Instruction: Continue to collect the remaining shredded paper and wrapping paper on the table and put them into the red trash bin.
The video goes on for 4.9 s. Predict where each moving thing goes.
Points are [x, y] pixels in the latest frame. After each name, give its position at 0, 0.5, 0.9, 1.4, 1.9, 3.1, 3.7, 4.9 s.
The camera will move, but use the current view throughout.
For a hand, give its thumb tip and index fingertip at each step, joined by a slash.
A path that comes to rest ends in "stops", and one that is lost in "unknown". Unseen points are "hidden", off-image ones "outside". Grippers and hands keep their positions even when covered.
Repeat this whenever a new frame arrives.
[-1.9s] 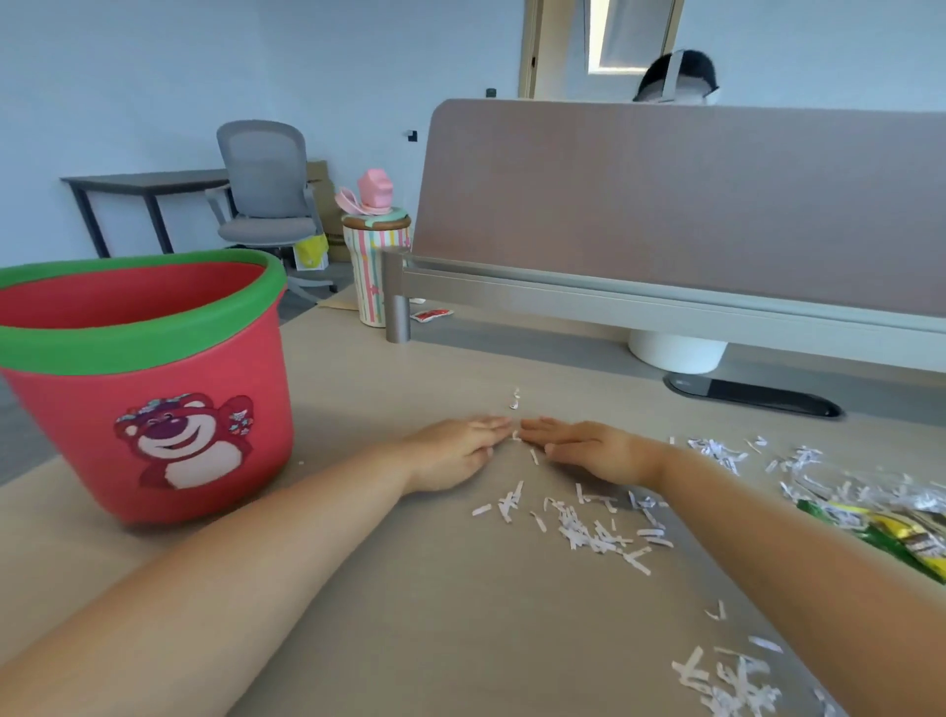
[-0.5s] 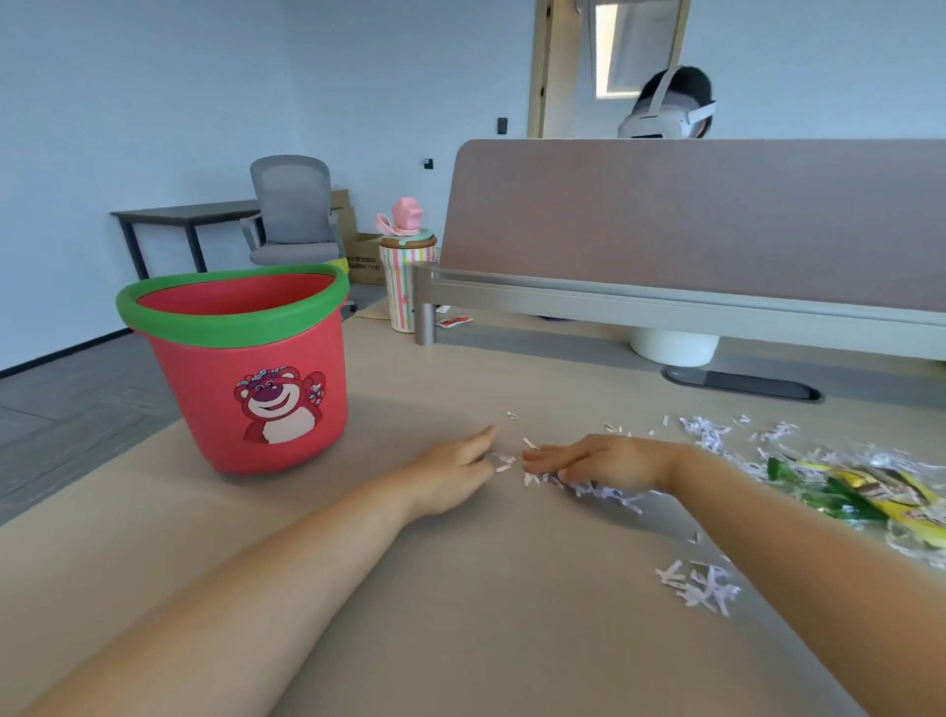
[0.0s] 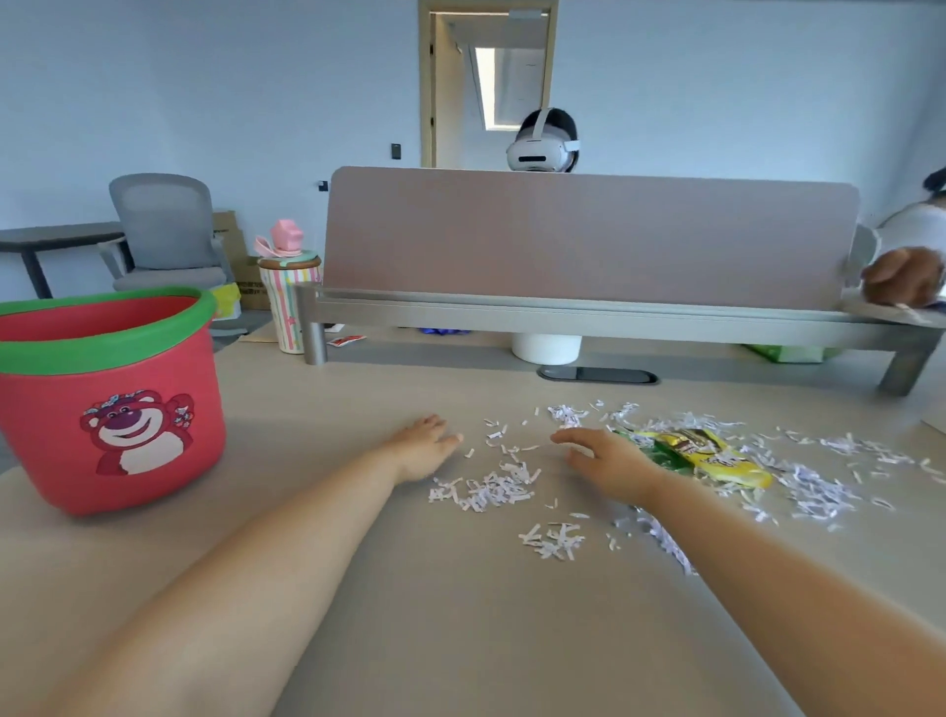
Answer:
green wrapper: [661, 452] [661, 452] [661, 452] [661, 452] [661, 452] [668, 465] [665, 429] [150, 285]
white shredded paper: [492, 488] [512, 489] [681, 525] [695, 535] [694, 554] [693, 473] [683, 478] [96, 325]
left hand: [461, 435]/[444, 420] [541, 534]/[499, 451] [716, 558]/[667, 474] [716, 552]/[699, 499] [731, 605]/[689, 497] [672, 476]/[643, 451] [647, 436]/[631, 446] [161, 319]/[131, 306]
right hand: [565, 452]/[548, 438] [683, 476]/[673, 468] [858, 554]/[855, 526] [810, 554]/[831, 554] [770, 637]/[794, 528] [770, 486]/[799, 488] [757, 420]/[791, 472] [196, 191]/[221, 241]

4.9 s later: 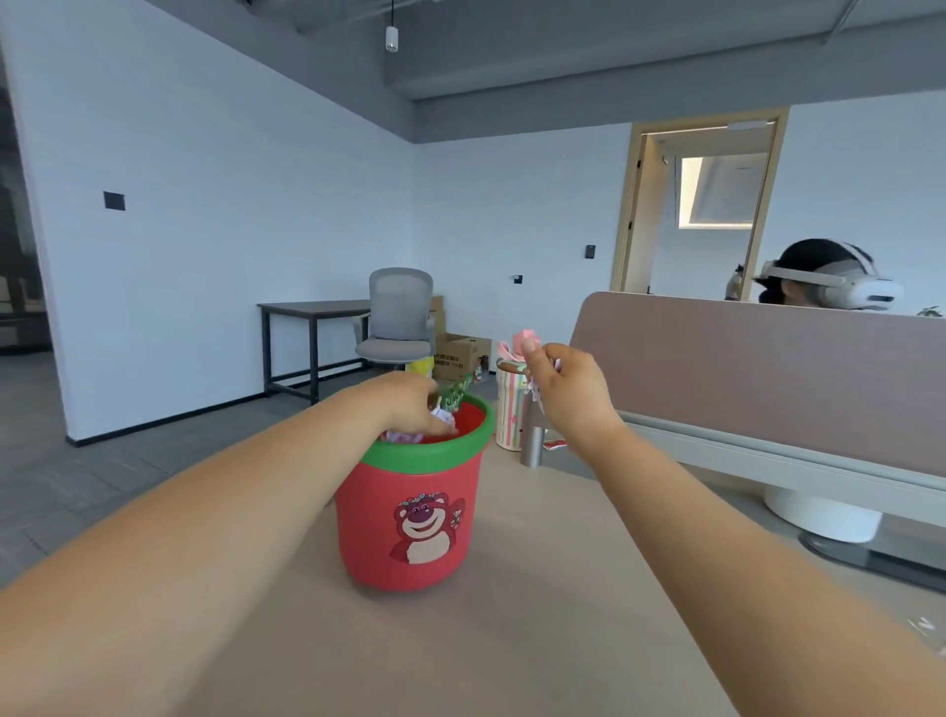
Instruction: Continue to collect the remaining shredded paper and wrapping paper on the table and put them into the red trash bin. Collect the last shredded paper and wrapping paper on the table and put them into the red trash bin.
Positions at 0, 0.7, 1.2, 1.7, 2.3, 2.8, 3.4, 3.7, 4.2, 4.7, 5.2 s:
white shredded paper: [421, 429] [502, 381] [435, 380] [427, 417] hidden hidden hidden hidden outside stops
left hand: [459, 427]/[433, 409] [434, 433]/[431, 423] [383, 410]/[359, 445] [370, 419]/[352, 454] [371, 418]/[354, 452] [370, 421]/[355, 455] [356, 492]/[351, 431] [372, 491]/[373, 427] [331, 688]/[312, 631] [686, 687]/[631, 618] outside
right hand: [525, 333]/[543, 380] [492, 347]/[514, 390] [423, 332]/[430, 367] [417, 376]/[419, 402] [398, 393]/[424, 414] [429, 384]/[425, 396] [480, 422]/[429, 403] [443, 414]/[432, 397] [491, 566]/[475, 564] outside outside

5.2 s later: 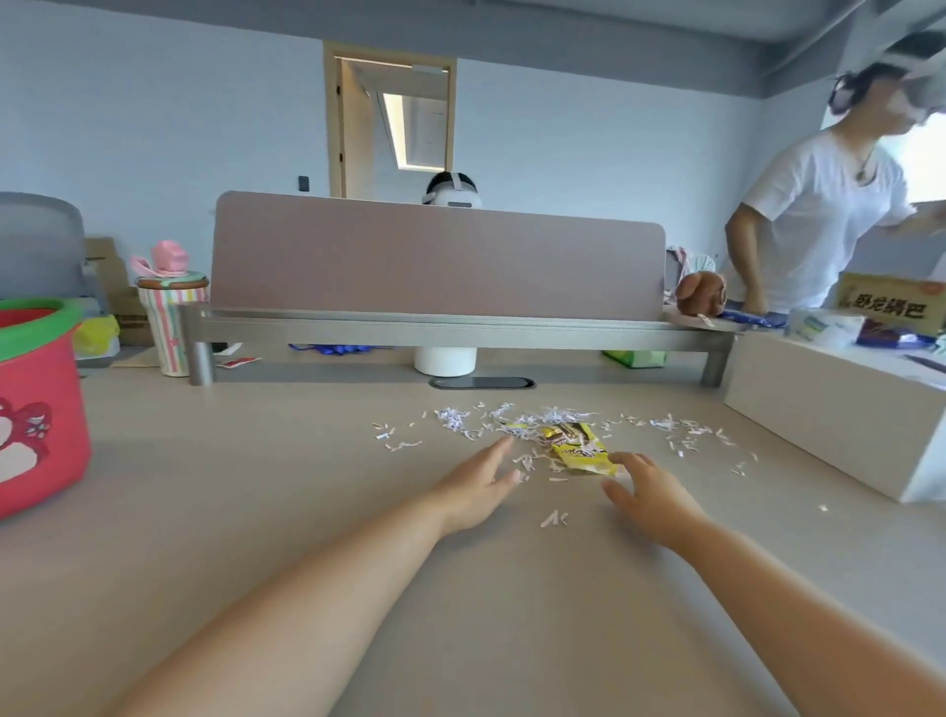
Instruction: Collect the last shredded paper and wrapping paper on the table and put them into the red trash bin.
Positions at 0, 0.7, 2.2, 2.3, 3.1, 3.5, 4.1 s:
yellow snack wrapper: [578, 448] [578, 448] [553, 452] [559, 444] [491, 371] [267, 283] [3, 222]
clear plastic wrapper: hidden hidden hidden hidden [428, 399] [180, 320] [3, 325]
white shredded paper: [503, 429] [503, 429] [504, 468] [501, 476] [472, 480] stops
left hand: [519, 474]/[512, 437] [466, 440]/[446, 405] [520, 460]/[523, 437] [523, 453]/[516, 442] [434, 376]/[404, 397] [179, 266]/[128, 299] [6, 307]/[5, 344]
right hand: [604, 477]/[609, 451] [539, 457]/[552, 430] [531, 475]/[540, 434] [535, 462]/[547, 433] [483, 366]/[497, 382] [276, 272]/[291, 292] [30, 210]/[70, 245]

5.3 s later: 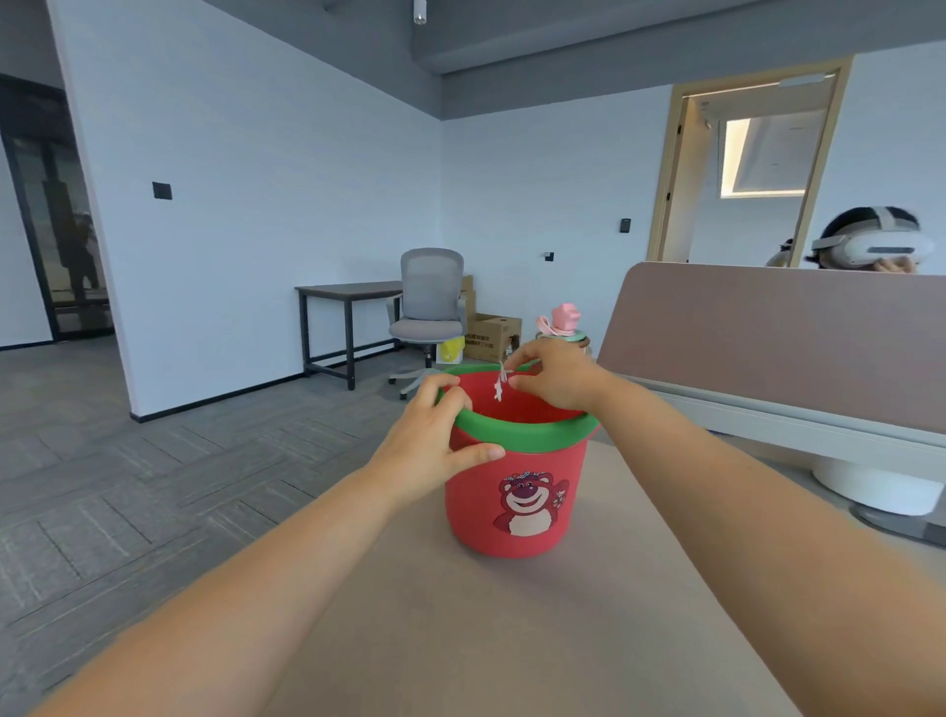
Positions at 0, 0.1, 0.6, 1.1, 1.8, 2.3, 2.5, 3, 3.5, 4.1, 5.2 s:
red trash bin with green rim: [516, 467] [540, 472] [651, 496] [662, 485] stops
white shredded paper: [887, 668] [887, 668] [887, 668] [887, 668] [887, 668] outside outside outside outside outside outside
left hand: [502, 450]/[471, 416] [529, 450]/[498, 413] [649, 473]/[610, 430] [679, 454]/[634, 414] outside outside outside outside outside outside outside
right hand: [505, 376]/[504, 370] [541, 375]/[539, 379] [662, 405]/[660, 400] [774, 410]/[758, 398] outside outside outside outside outside outside outside

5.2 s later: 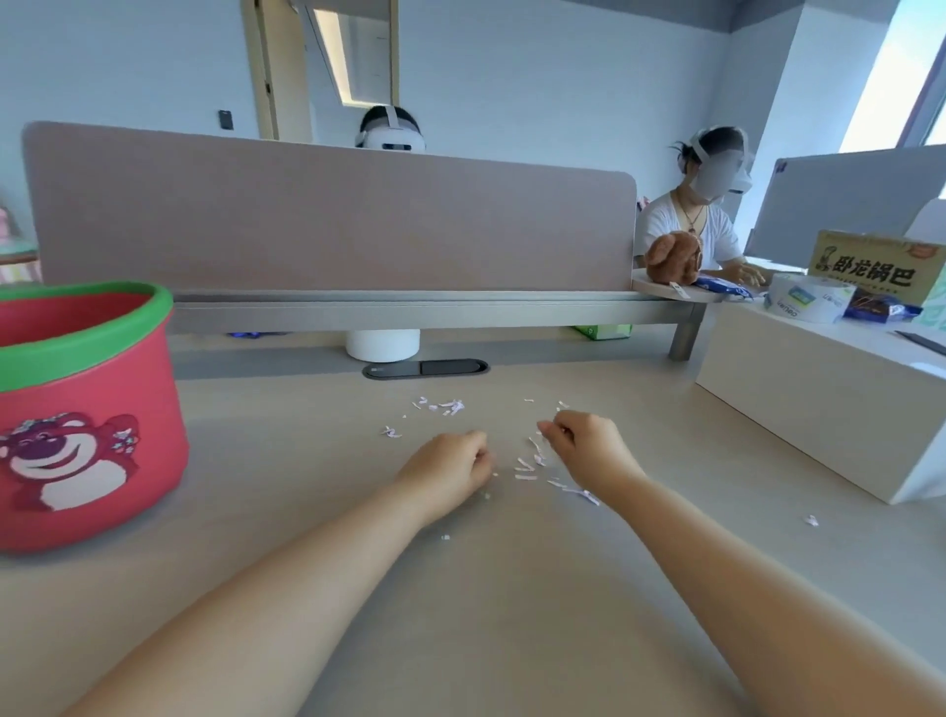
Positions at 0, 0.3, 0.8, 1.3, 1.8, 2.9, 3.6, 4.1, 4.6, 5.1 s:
white shredded paper: [535, 448] [365, 318] [135, 229] outside hidden [553, 475] stops
left hand: [484, 455]/[478, 468] [304, 296]/[296, 321] [93, 282]/[106, 326] outside/[8, 308] outside [217, 493]/[215, 470] [535, 527]/[496, 460] [572, 507]/[542, 451] [464, 436]/[445, 402] [462, 409]/[465, 385]
right hand: [543, 422]/[569, 450] [362, 285]/[379, 332] [129, 183]/[140, 237] outside/[14, 222] outside/[6, 285] [287, 416]/[283, 396] [615, 485]/[621, 449] [682, 491]/[703, 480] [583, 446]/[585, 418] [523, 403]/[512, 388]

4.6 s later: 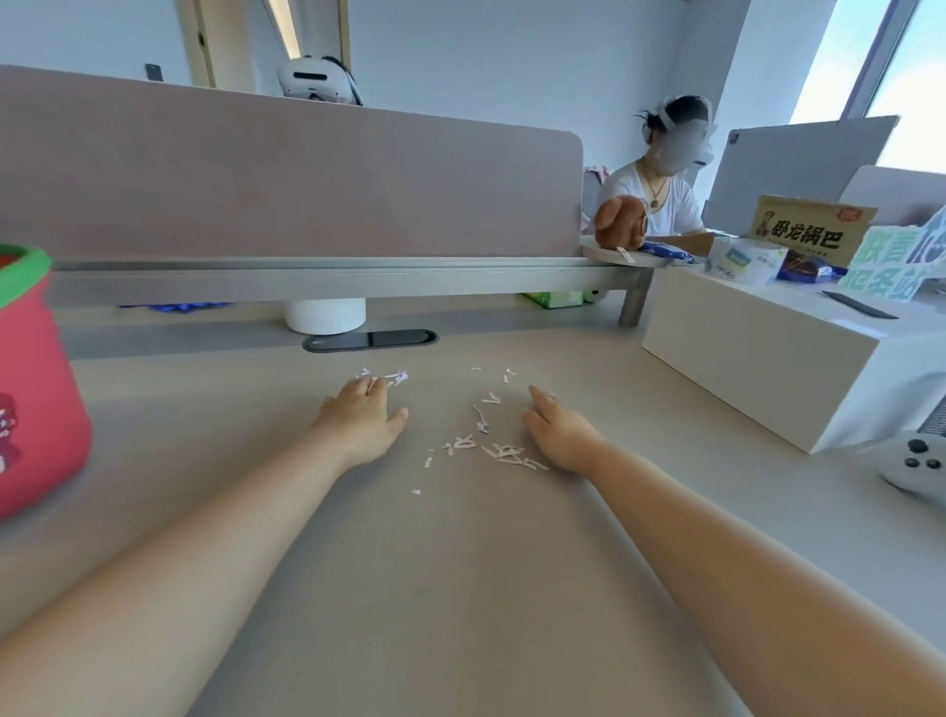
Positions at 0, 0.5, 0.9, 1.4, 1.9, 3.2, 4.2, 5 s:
white shredded paper: [488, 444] [488, 444] [470, 442] [456, 472] [446, 463] [445, 447] stops
left hand: [404, 406]/[385, 372] [406, 379]/[411, 355] [404, 424]/[431, 409] [386, 476]/[364, 417] [435, 484]/[431, 410] [350, 372]/[333, 383] outside [301, 426]/[279, 411]
right hand: [525, 412]/[528, 385] [470, 372]/[459, 358] [475, 425]/[453, 421] [530, 449]/[528, 422] [472, 484]/[472, 412] [398, 363]/[409, 378] outside [401, 366]/[393, 369]

